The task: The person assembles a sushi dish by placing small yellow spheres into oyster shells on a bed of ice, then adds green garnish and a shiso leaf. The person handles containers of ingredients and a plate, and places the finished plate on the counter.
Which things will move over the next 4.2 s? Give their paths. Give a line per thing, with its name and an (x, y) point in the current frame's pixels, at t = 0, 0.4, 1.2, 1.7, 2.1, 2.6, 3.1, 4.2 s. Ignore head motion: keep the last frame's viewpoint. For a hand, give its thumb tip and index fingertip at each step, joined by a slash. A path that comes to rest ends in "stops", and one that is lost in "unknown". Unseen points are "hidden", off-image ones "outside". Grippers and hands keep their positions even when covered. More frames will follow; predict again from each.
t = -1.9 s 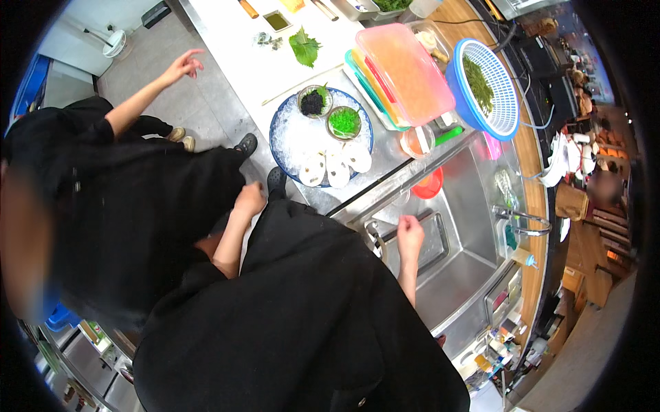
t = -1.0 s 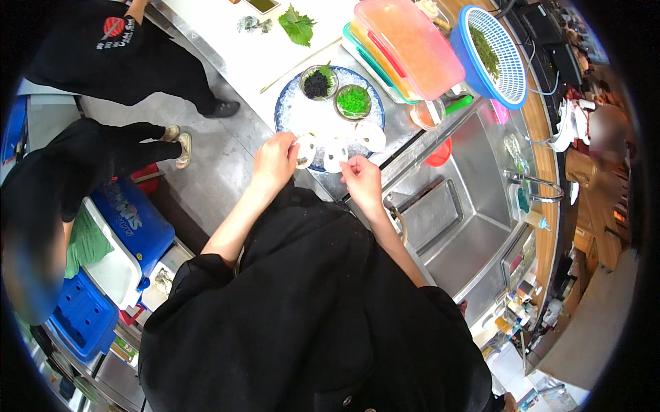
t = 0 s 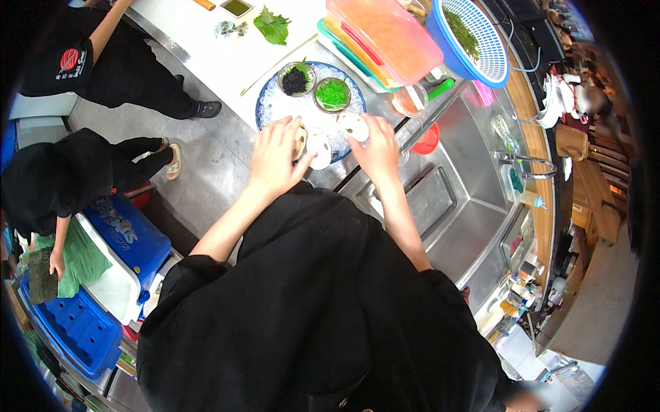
oyster shell: (298, 143) (311, 148) (291, 146) stops
oyster shell: (353, 126) (340, 140) stops
pink plastic lid: (386, 34) (386, 34) (387, 28) (384, 35) (393, 27) (412, 3) (415, 14) (415, 14)
left hand: (310, 155)/(296, 120) (326, 157)/(317, 116) (338, 81)/(312, 50) (342, 22)/(316, 17) (340, 2)/(332, 2) outside (398, 8)/(402, 13) outside
right hand: (349, 137)/(362, 122) (334, 152)/(346, 132) (380, 65)/(388, 42) (377, 72)/(382, 51) (400, 61)/(403, 46) (432, 48)/(443, 30) (414, 153)/(419, 146) (397, 191)/(397, 187)

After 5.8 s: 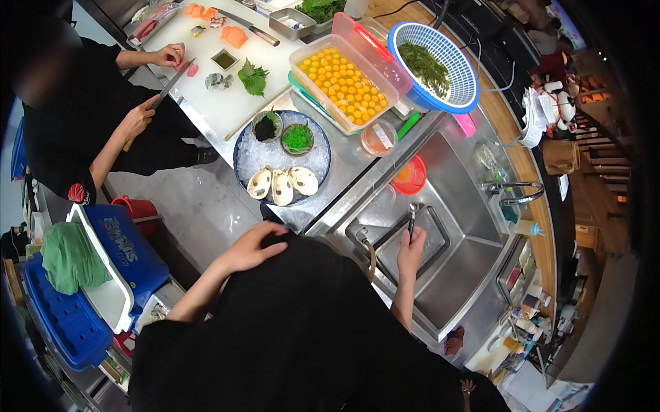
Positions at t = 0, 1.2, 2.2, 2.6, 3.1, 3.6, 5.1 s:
small black-handled spoon: (412, 218) (336, 86) (350, 75) (370, 72) (301, 127) (304, 188) (336, 85)
left hand: (286, 247)/(286, 230) (237, 218)/(235, 219) (341, 72)/(333, 55) (348, 66)/(348, 56) (234, 130)/(230, 114) (254, 173)/(254, 158) (219, 150)/(221, 140)
right hand: (405, 234)/(409, 232) (342, 93)/(345, 88) (357, 88)/(360, 86) (373, 86)/(377, 85) (309, 143)/(311, 137) (313, 200)/(316, 193) (346, 97)/(347, 91)

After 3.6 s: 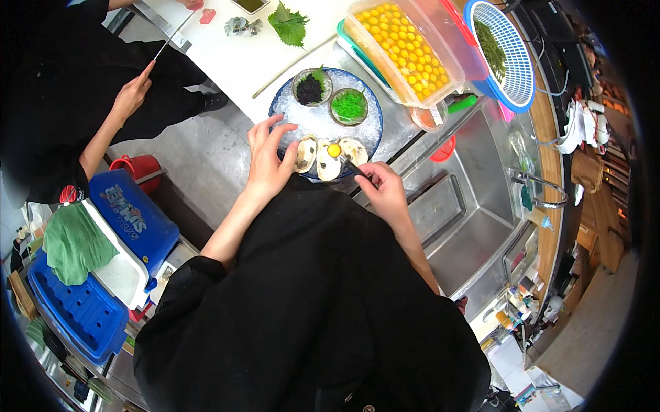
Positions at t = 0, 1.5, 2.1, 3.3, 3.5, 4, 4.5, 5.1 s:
small black-handled spoon: (348, 163) (388, 48) (412, 42) (363, 166) (384, 153) (403, 53) (397, 51) (428, 46)
left hand: (293, 146)/(294, 129) (249, 118)/(251, 106) (401, 35)/(397, 22) (293, 133)/(296, 116) (289, 133)/(291, 117) (280, 120)/(281, 106) (331, 64)/(332, 42) (410, 41)/(407, 28)
right hand: (357, 178)/(361, 170) (399, 64)/(400, 58) (420, 61)/(423, 55) (370, 178)/(375, 170) (387, 171)/(395, 161) (416, 68)/(418, 59) (409, 68)/(409, 62) (437, 66)/(438, 59)

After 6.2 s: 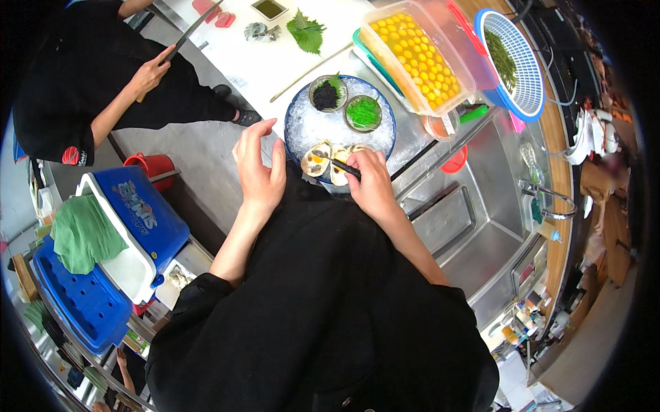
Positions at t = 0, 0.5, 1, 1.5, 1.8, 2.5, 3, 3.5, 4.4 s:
pink plastic lid: (462, 41) (462, 41) (462, 41) (462, 41) (462, 41) (462, 41) (462, 41) (444, 17) (420, 53)
small black-handled spoon: (337, 164) (429, 235) (435, 261) (500, 191) (499, 190) (438, 237) (451, 234) (453, 60) (436, 108)
left hand: (280, 143)/(275, 123) (433, 207)/(451, 187) (513, 165)/(521, 174) (498, 185)/(493, 189) (496, 185)/(493, 191) (508, 176)/(506, 174) (473, 181)/(475, 175) (407, 235)/(416, 221) (380, 48)/(378, 52)
right hand: (351, 174)/(354, 164) (424, 236)/(426, 233) (437, 261)/(430, 257) (511, 196)/(502, 198) (509, 191)/(502, 192) (437, 232)/(433, 237) (448, 227)/(449, 227) (458, 61)/(463, 46) (389, 80)/(391, 59)

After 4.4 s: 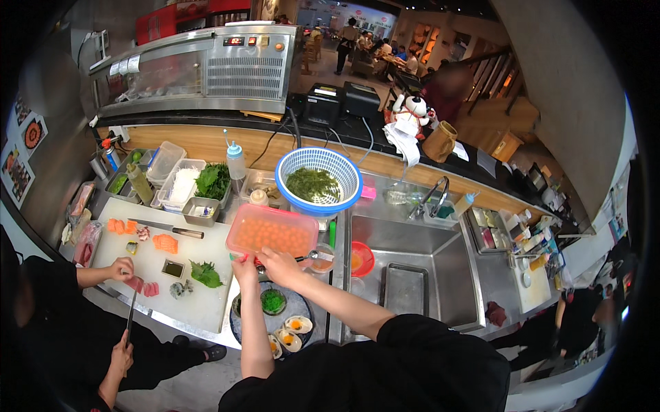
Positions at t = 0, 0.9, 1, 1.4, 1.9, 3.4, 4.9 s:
pink plastic lid: (272, 232) (273, 239) (272, 238) (274, 242) (276, 244) (360, 311) (359, 294)
clear tub of yellow yolks: (272, 239) (271, 243) (272, 241) (274, 244) (277, 248) (359, 314) (358, 298)
small black-handled spoon: (307, 256) (260, 175) (261, 170) hidden hidden hidden hidden
small round tub of orange roe: (322, 259) (322, 259) (322, 259) (322, 259) (322, 259) (322, 259) (213, 241)
left hand: (251, 250)/(252, 254) (250, 260)/(231, 257) (253, 257)/(231, 253) (233, 245)/(214, 240) (235, 240)/(227, 234) (289, 256)/(287, 243) (243, 253)/(222, 251)
right hand: (269, 268)/(259, 254) (263, 171)/(267, 170) (261, 168)/(265, 165) (299, 235)/(308, 229) (303, 253)/(301, 252) (390, 331)/(384, 323) (384, 314)/(377, 306)

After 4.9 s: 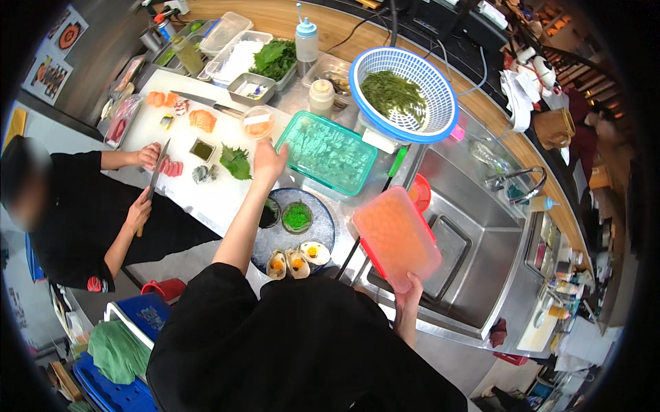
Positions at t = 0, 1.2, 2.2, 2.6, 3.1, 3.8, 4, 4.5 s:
pink plastic lid: (397, 238) (385, 198) (349, 197) stops
clear tub of yellow yolks: (394, 241) (379, 202) (346, 200) stops
green plastic lid: (326, 152) (335, 150) (361, 127) stops
clear tub of oyster meat: (325, 159) (333, 157) (343, 160) stops
piece of oyster meat: hidden hidden hidden hidden (370, 179) (310, 253) (291, 260) (292, 269)
left hand: (290, 145)/(266, 137) (291, 133)/(298, 135) (320, 135)/(323, 137) (256, 245)/(263, 245) (251, 267)/(254, 264) (270, 275)/(271, 272) (270, 275)/(271, 271) (253, 280)/(254, 274)
right hand: (409, 275)/(408, 260) (391, 207)/(391, 206) (401, 149)/(407, 136) (368, 175)/(368, 163) (371, 174)/(371, 168) (313, 255)/(304, 245) (297, 262)/(292, 248) (350, 173)/(350, 163)

